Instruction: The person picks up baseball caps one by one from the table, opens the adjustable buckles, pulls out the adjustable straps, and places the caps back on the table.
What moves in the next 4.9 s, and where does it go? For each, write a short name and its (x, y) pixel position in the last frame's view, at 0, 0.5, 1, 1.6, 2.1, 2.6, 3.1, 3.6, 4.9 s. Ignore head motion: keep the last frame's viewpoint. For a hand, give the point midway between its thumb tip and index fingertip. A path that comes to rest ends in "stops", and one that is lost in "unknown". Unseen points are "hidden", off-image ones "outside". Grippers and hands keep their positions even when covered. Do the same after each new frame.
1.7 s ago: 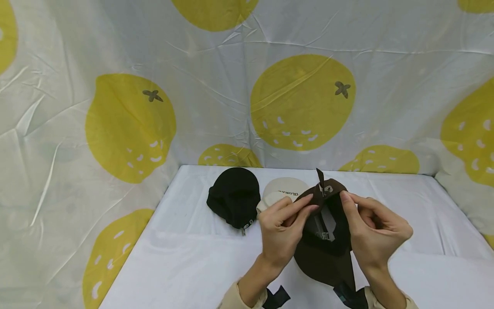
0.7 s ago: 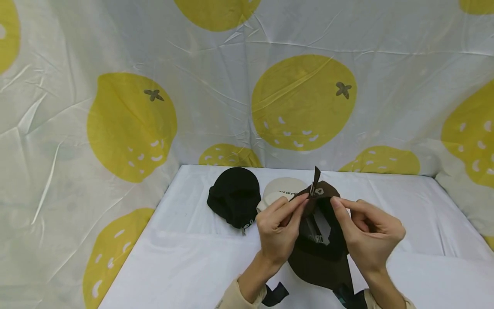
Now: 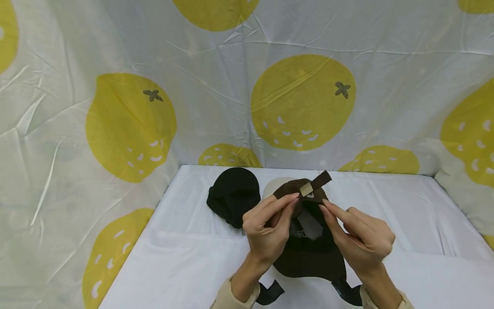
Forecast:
brown baseball cap: (309, 228) (308, 230) (310, 232) (312, 234) (313, 235) (315, 236) (317, 236) (316, 236) (311, 231)
left hand: (293, 200) (298, 204) (301, 205) (303, 205) (304, 205) (306, 206) (307, 208) (308, 208) (301, 204)

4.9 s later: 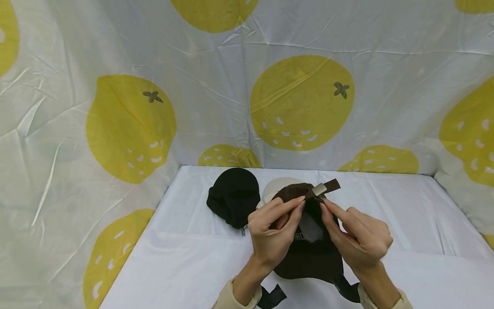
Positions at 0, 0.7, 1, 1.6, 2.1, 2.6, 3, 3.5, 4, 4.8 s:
brown baseball cap: (309, 231) (312, 236) (314, 238) (318, 234) (316, 232) (315, 229) (317, 228) (324, 227) (328, 231) (332, 231)
left hand: (299, 204) (302, 206) (306, 209) (304, 208) (292, 201) (288, 197) (291, 203) (288, 207) (280, 194) (286, 193)
right hand: (322, 207) (322, 208) (324, 207) (330, 203) (334, 199) (334, 203) (343, 196) (342, 197) (361, 195) (369, 198)

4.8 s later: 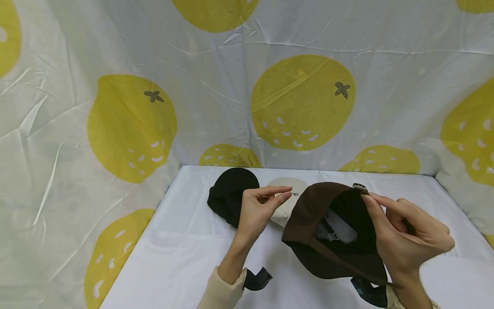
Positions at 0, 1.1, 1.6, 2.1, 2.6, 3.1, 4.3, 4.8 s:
brown baseball cap: (332, 230) (333, 241) (331, 247) (326, 243) (308, 239) (301, 245) (303, 251) (304, 240)
left hand: (287, 193) (296, 201) (296, 213) (292, 211) (281, 207) (287, 215) (294, 226) (293, 204)
right hand: (370, 197) (374, 208) (369, 212) (362, 213) (354, 250) (337, 250) (299, 219) (312, 210)

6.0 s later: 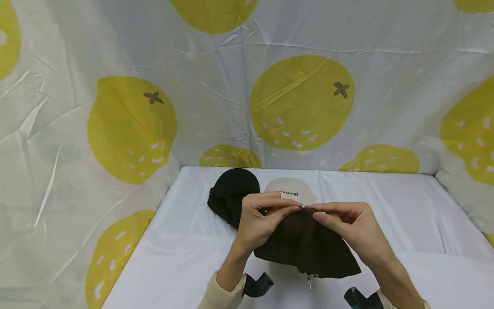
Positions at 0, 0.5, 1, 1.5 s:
brown baseball cap: (307, 245) (309, 243) (322, 242) (359, 223)
left hand: (294, 211) (296, 210) (306, 211) (345, 192)
right hand: (309, 213) (309, 212) (324, 213) (364, 193)

